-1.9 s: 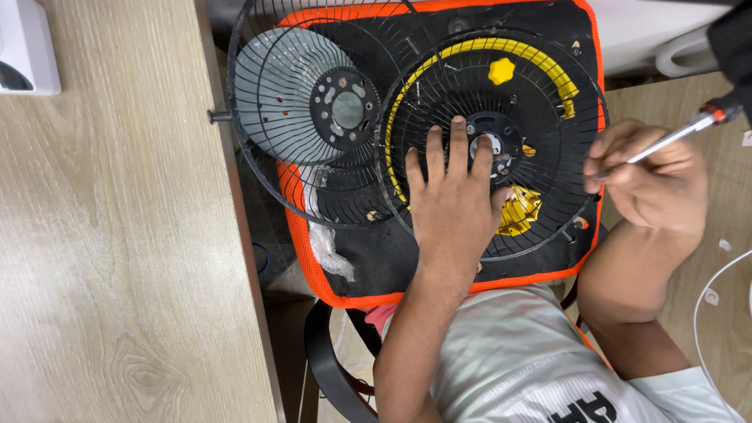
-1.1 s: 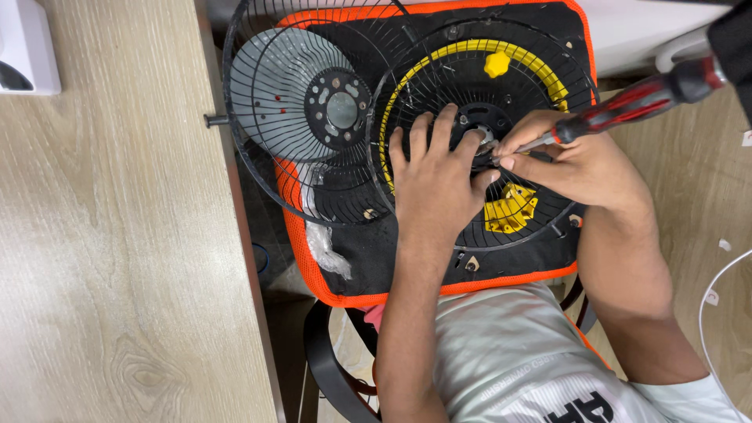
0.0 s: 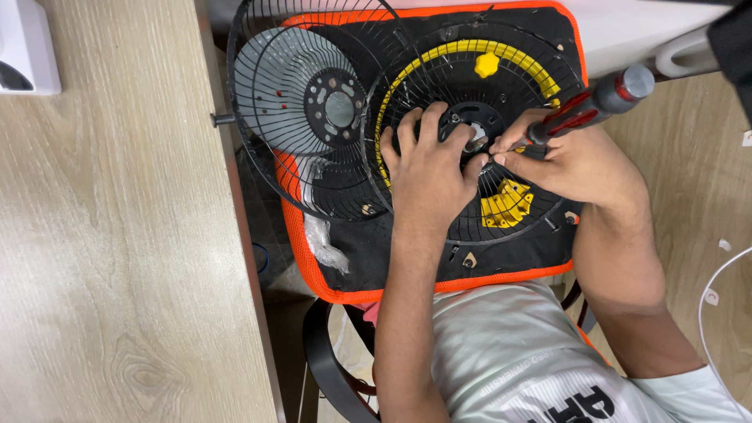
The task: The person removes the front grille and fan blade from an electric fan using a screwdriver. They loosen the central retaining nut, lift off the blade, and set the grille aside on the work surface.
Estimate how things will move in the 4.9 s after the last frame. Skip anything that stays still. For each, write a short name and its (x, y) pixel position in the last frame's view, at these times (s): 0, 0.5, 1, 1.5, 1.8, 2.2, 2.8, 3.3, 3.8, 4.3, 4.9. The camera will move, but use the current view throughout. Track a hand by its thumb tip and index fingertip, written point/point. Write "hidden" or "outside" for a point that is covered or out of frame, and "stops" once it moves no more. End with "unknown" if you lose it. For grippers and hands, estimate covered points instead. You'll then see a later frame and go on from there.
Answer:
red and black screwdriver: (570, 118) (581, 130) (587, 144) (594, 150) (596, 157) (583, 130) (554, 122) (544, 128) (574, 121) (563, 113) (568, 118)
left hand: (482, 163)/(468, 137) (495, 178)/(481, 140) (492, 176)/(481, 140) (491, 176)/(479, 140) (495, 178)/(483, 140) (493, 170)/(479, 137) (505, 187)/(469, 136) (512, 193)/(479, 99) stops
right hand: (505, 159)/(503, 150) (505, 163)/(508, 158) (506, 181)/(507, 163) (545, 171)/(549, 140) (550, 172)/(558, 144) (547, 162)/(547, 123) (534, 149)/(522, 123) (541, 150)/(523, 123) (544, 149)/(545, 115) (523, 147)/(532, 111) (545, 149)/(549, 105)

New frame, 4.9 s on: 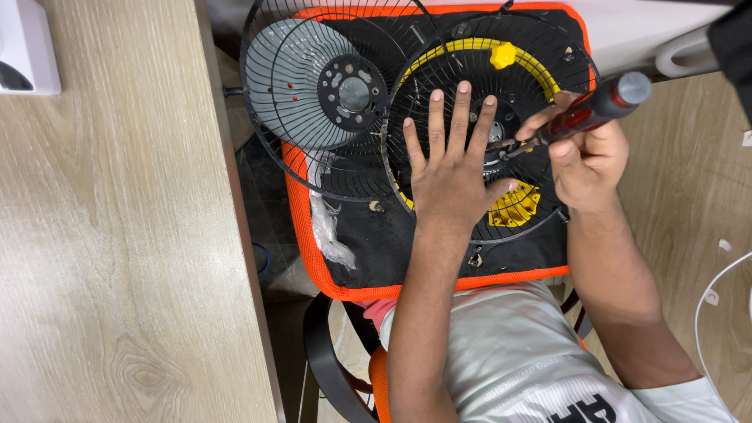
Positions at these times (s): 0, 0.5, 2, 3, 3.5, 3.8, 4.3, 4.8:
red and black screwdriver: (578, 118) (578, 114) (585, 115) (578, 135) (540, 148) (549, 115) (566, 88) (531, 96)
right hand: (554, 149)/(559, 105) (549, 146)/(555, 109) (570, 139)/(559, 100) (570, 140)/(564, 105) (501, 160)/(513, 139) (517, 147)/(536, 122) (526, 132)/(525, 121) (530, 130)/(527, 113)

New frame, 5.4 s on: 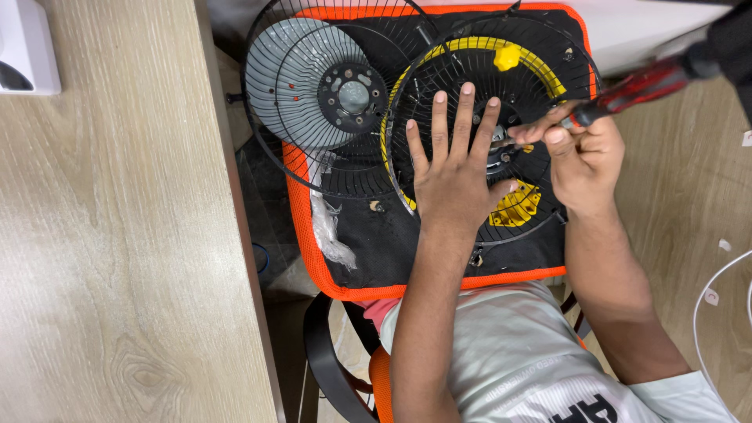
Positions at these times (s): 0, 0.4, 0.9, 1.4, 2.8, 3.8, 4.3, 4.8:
red and black screwdriver: (617, 98) (582, 113) (572, 113) (561, 140) (590, 140) (619, 159) (612, 126) (608, 136)
black wire fan grille: (496, 129) (496, 129) (497, 131) (496, 131) (503, 141) (508, 147) (509, 147) (510, 155)
left hand: (517, 191)/(495, 100) (518, 193)/(496, 102) (518, 193)/(495, 102) (517, 192)/(495, 102) (521, 196)/(505, 108) (524, 194)/(510, 117) (530, 176)/(510, 114) (533, 185)/(494, 116)
right hand: (552, 127)/(551, 122) (530, 145)/(529, 138) (528, 141)/(522, 133) (515, 157)/(529, 145) (528, 165)/(539, 152) (545, 171)/(545, 167) (544, 162)/(545, 157) (544, 171)/(550, 164)

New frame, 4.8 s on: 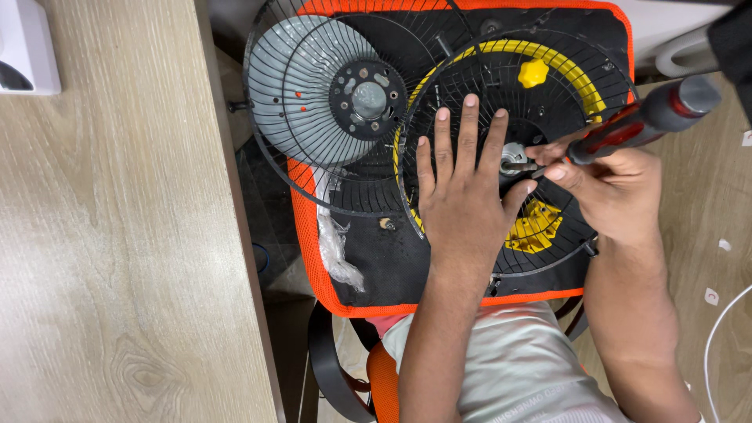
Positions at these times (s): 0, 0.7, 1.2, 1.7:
red and black screwdriver: (617, 134) (596, 91) (559, 107) (576, 100)
left hand: (538, 184)/(500, 113) (529, 164)/(481, 95) (542, 174)/(508, 103) (530, 200)/(507, 97)
right hand: (550, 170)/(556, 162) (545, 145)/(542, 130) (536, 157)/(525, 143) (531, 157)/(526, 134)

